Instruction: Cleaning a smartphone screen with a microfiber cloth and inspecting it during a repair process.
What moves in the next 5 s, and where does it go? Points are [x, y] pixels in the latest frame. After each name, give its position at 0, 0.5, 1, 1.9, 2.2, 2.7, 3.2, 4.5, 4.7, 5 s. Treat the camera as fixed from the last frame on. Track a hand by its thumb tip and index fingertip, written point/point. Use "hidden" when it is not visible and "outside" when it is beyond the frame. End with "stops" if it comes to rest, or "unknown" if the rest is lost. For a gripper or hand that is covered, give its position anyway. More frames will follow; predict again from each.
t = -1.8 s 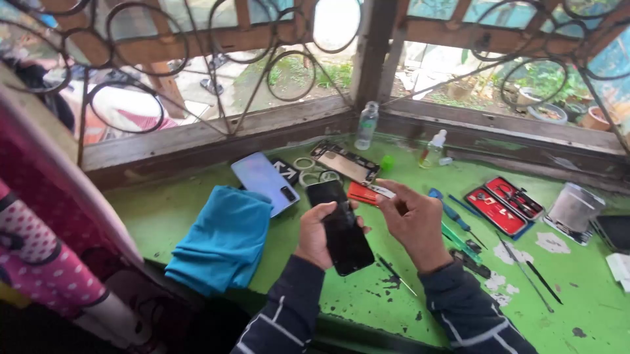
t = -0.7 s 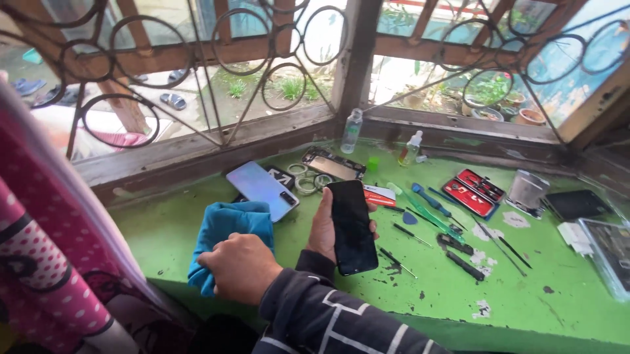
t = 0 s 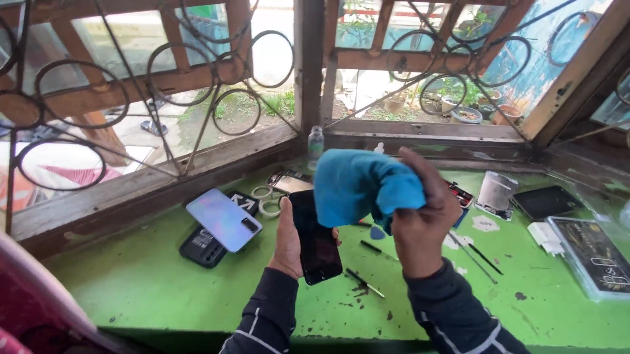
dark purple smartphone: [315, 238] [325, 234] [320, 180] [309, 189] [334, 242] [308, 187] [328, 218] [291, 195] [295, 196] [314, 203]
blue microfiber cloth: [362, 186] [322, 199] [320, 214] [311, 235] [333, 201] [312, 228] [325, 209] [333, 254] [341, 265] [341, 265]
left hand: [285, 201]/[328, 207] [304, 168]/[349, 176] [290, 168]/[336, 180] [292, 169]/[312, 154] [311, 179]/[343, 170] [298, 174]/[309, 161] [308, 178]/[338, 170] [284, 182]/[277, 147] [285, 181]/[278, 146] [308, 185]/[304, 153]
right hand: [390, 180]/[399, 154] [328, 216]/[323, 187] [314, 223]/[319, 211] [308, 244]/[308, 235] [331, 203]/[335, 190] [316, 235]/[309, 225] [321, 212]/[327, 202] [343, 258]/[322, 240] [337, 224]/[333, 216] [336, 222]/[340, 230]

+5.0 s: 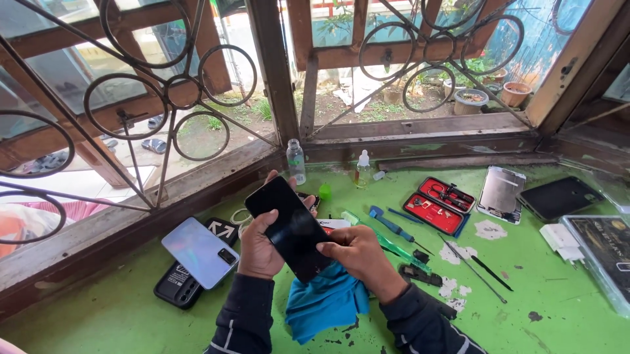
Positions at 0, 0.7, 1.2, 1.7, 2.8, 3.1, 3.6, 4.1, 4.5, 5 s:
dark purple smartphone: [290, 229] [310, 217] [290, 228] [265, 230] [284, 204] [298, 258] [296, 262] [312, 254] [317, 251] [294, 215]
blue microfiber cloth: [325, 302] [325, 302] [325, 302] [325, 302] [274, 252] [294, 219] [298, 224] [328, 201] [352, 188] [272, 271]
left hand: [277, 213]/[276, 173] [284, 217]/[279, 210] [281, 200]/[262, 204] [247, 204]/[269, 196] [280, 200]/[309, 188] [286, 203]/[317, 199] [291, 201]/[327, 209] [309, 207]/[345, 221] [313, 209]/[346, 218] [272, 200]/[316, 205]
right hand: [317, 246]/[323, 254] [341, 223]/[340, 221] [310, 251]/[308, 241] [313, 278]/[318, 256] [309, 249]/[280, 241] [326, 219]/[305, 210] [325, 223]/[304, 214] [347, 200]/[341, 188] [366, 186]/[366, 182] [303, 272]/[283, 271]

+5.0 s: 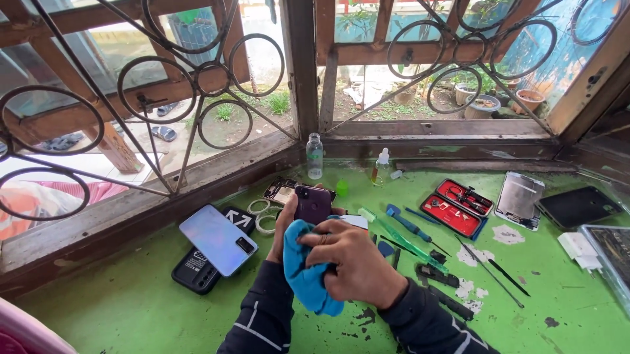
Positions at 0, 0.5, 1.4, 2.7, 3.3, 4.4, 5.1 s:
dark purple smartphone: [313, 213] [325, 264] [290, 220] [313, 206] [322, 196] [368, 216] [365, 217]
blue microfiber cloth: [306, 269] [332, 222] [320, 283] [369, 288] stops
left hand: [293, 197]/[334, 204] [318, 204]/[349, 214] [264, 194]/[293, 185] [273, 196]/[283, 187] [301, 182]/[302, 179] [356, 230]/[361, 211] [342, 229]/[352, 216]
right hand: [324, 271]/[303, 268] [345, 219]/[338, 207] [323, 273]/[304, 274] [335, 223]/[335, 207] [341, 226]/[339, 229] [372, 201]/[369, 216] [388, 191]/[389, 199]

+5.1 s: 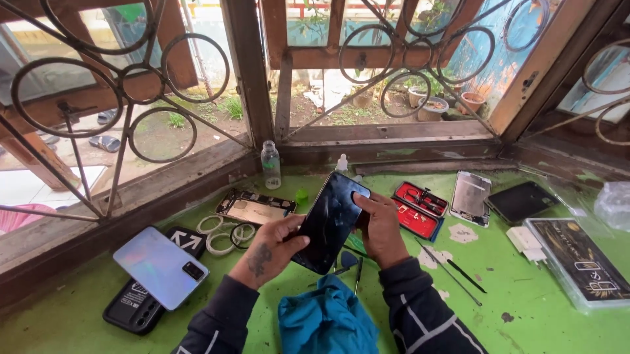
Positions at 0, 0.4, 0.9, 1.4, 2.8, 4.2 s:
dark purple smartphone: [330, 222] [329, 226] [329, 226] [333, 235] [325, 221] [318, 246]
left hand: [307, 237]/[316, 222] [308, 240]/[316, 226] [306, 242]/[312, 229] [316, 249]/[328, 230] [295, 217]/[296, 219] [280, 255]/[286, 239]
right hand: [351, 195]/[353, 202] [350, 189]/[348, 199] [352, 190]/[353, 194] [346, 198]/[346, 193] [356, 194]/[359, 194] [352, 244]/[349, 240]

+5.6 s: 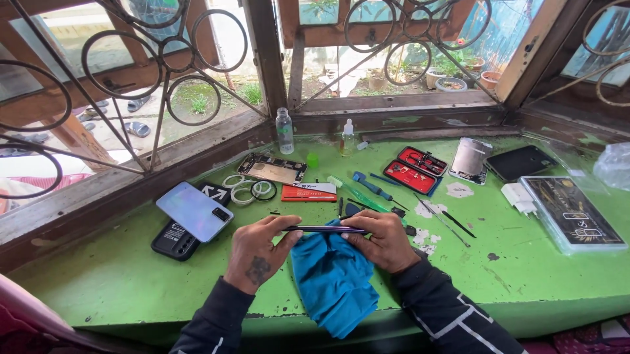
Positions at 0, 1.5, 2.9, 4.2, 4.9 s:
dark purple smartphone: [323, 229] [331, 219] [322, 215] [334, 194] [335, 226]
left hand: [298, 231]/[300, 221] [315, 217]/[314, 215] [323, 170]/[321, 184] [333, 198]/[336, 188] [332, 240]/[329, 222]
right hand: [344, 232]/[339, 227] [351, 220]/[349, 209] [335, 184]/[347, 203] [350, 195]/[336, 176] [344, 243]/[336, 217]

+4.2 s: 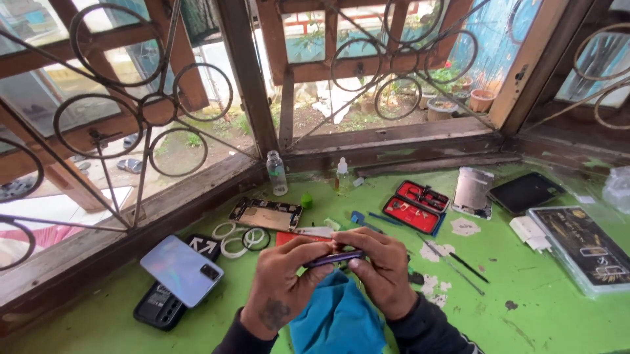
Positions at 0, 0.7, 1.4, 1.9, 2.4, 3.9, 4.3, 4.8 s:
dark purple smartphone: [333, 258] [336, 295] [308, 347] [323, 335] [324, 353] [328, 295] stops
left hand: [332, 264]/[334, 248] [334, 312]/[329, 288] outside/[298, 337] [325, 344]/[325, 331] outside [297, 304]/[292, 290] stops
right hand: [351, 259]/[334, 234] [347, 321]/[336, 284] [340, 344]/[330, 317] [334, 337]/[326, 314] [341, 350]/[336, 327] [351, 297]/[352, 288] stops

